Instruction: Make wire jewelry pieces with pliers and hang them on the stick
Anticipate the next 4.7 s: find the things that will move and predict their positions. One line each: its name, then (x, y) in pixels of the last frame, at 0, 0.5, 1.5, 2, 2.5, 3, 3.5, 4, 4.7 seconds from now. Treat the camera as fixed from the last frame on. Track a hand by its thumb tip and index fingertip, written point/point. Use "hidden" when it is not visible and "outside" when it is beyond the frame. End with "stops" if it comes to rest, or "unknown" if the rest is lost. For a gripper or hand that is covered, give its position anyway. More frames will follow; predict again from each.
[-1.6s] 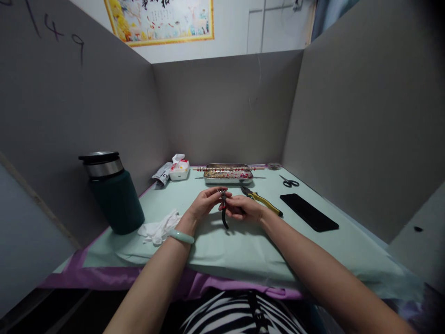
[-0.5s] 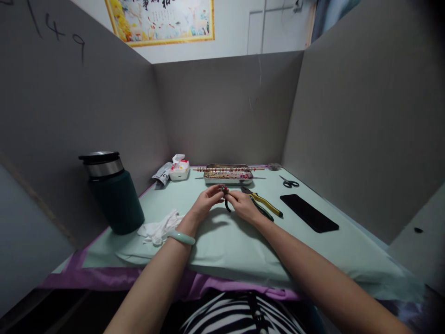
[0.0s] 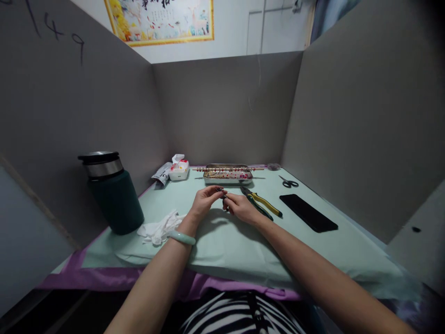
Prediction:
small black-handled pliers: (225, 200) (224, 201) (230, 205) (230, 209) (230, 209) (230, 209) (230, 209) (242, 189) (224, 202)
wire ring with red bead: (224, 192) (223, 193) (216, 191) (224, 195) (224, 195) (224, 193) (218, 193) (216, 189) (213, 189)
left hand: (224, 193)/(224, 190) (222, 193)/(225, 189) (219, 192)/(218, 183) (226, 201)/(223, 193) (226, 194)/(225, 196) (223, 194)/(226, 198) (222, 193)/(218, 194) (219, 192)/(218, 188) (215, 190)/(213, 188)
right hand: (226, 200)/(225, 209) (224, 200)/(224, 210) (229, 203)/(231, 209) (226, 197)/(223, 198) (226, 195)/(226, 197) (228, 193)/(225, 193) (226, 216)/(232, 209) (242, 183)/(235, 189) (224, 199)/(219, 204)

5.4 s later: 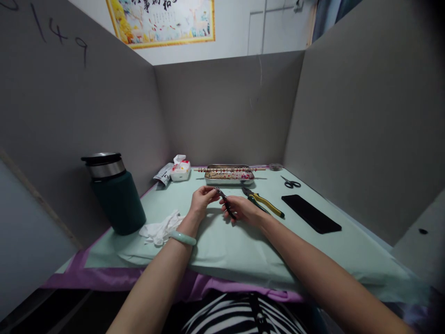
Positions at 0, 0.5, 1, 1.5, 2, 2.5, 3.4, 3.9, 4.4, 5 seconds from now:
right hand: (226, 199)/(221, 203) (225, 200)/(221, 203) (226, 201)/(223, 204) (225, 199)/(220, 203) (226, 201)/(222, 204) (225, 200)/(221, 204) (224, 199)/(222, 206) (227, 199)/(226, 207) (228, 200)/(220, 201) (231, 196)/(230, 202)

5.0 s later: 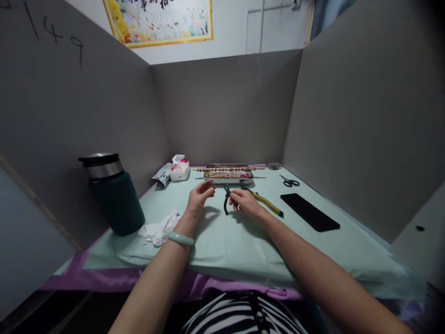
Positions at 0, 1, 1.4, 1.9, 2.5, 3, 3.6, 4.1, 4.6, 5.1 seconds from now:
small black-handled pliers: (228, 196) (229, 210) stops
wire ring with red bead: (213, 187) (223, 194) stops
left hand: (214, 189)/(213, 181) (222, 194)/(222, 191) (221, 195)/(222, 190) (219, 192)/(225, 188) (215, 188)/(225, 186) (217, 188)/(229, 188) (212, 184)/(228, 187) (218, 191)/(220, 190) (220, 194)/(220, 193) (220, 194)/(222, 194)
right hand: (230, 195)/(228, 202) (225, 196)/(225, 199) (224, 197)/(223, 194) (224, 197)/(223, 193) (226, 194)/(225, 192) (222, 198)/(223, 195) (222, 198)/(222, 193) (225, 198)/(223, 192) stops

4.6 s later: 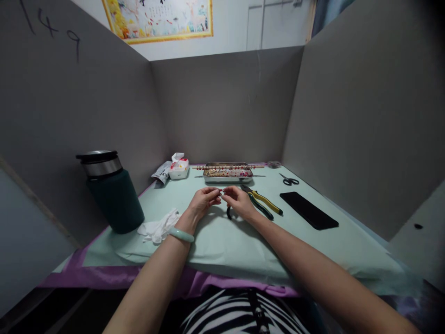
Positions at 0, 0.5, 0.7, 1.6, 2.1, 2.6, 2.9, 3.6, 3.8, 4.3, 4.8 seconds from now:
wire ring with red bead: (222, 193) (223, 192) (223, 193) (223, 195) (225, 195) (225, 195) (225, 196) (223, 197) (223, 195) (218, 194) (195, 192)
left hand: (220, 192)/(220, 191) (220, 192)/(222, 193) (220, 191)/(224, 194) (223, 195)/(224, 196) (225, 197)/(225, 196) (225, 196)/(225, 197) (227, 198)/(225, 200) (225, 198)/(224, 200) (225, 195)/(224, 197) (219, 193)/(218, 193) (191, 190)/(191, 188)

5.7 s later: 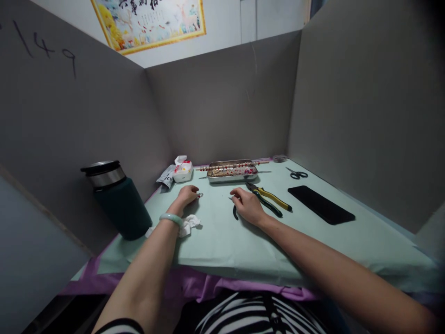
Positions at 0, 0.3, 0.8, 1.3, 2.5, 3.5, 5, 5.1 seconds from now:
thin straight silver wire: hidden hidden hidden hidden hidden (220, 129) (225, 188) (226, 189)
left hand: (198, 196)/(199, 191) (204, 194)/(204, 191) (226, 179)/(223, 186) (233, 187)/(231, 193) unknown
right hand: (235, 197)/(231, 194) (236, 196)/(231, 194) (232, 172)/(231, 176) (245, 154)/(245, 155) (227, 162)/(226, 161) (221, 130)/(220, 131) (230, 192)/(227, 192) (230, 193)/(227, 190)

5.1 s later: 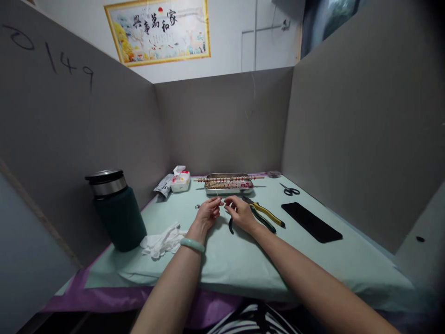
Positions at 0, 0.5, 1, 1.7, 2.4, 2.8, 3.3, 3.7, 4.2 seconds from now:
thin straight silver wire: (223, 202) (224, 197) (217, 185) (226, 200) (229, 199) stops
right hand: (227, 207)/(224, 204) (224, 208)/(223, 206) (222, 212)/(221, 210) (229, 200)/(230, 202) (234, 196)/(233, 195) (232, 196)/(232, 198) (231, 197)/(231, 199) stops

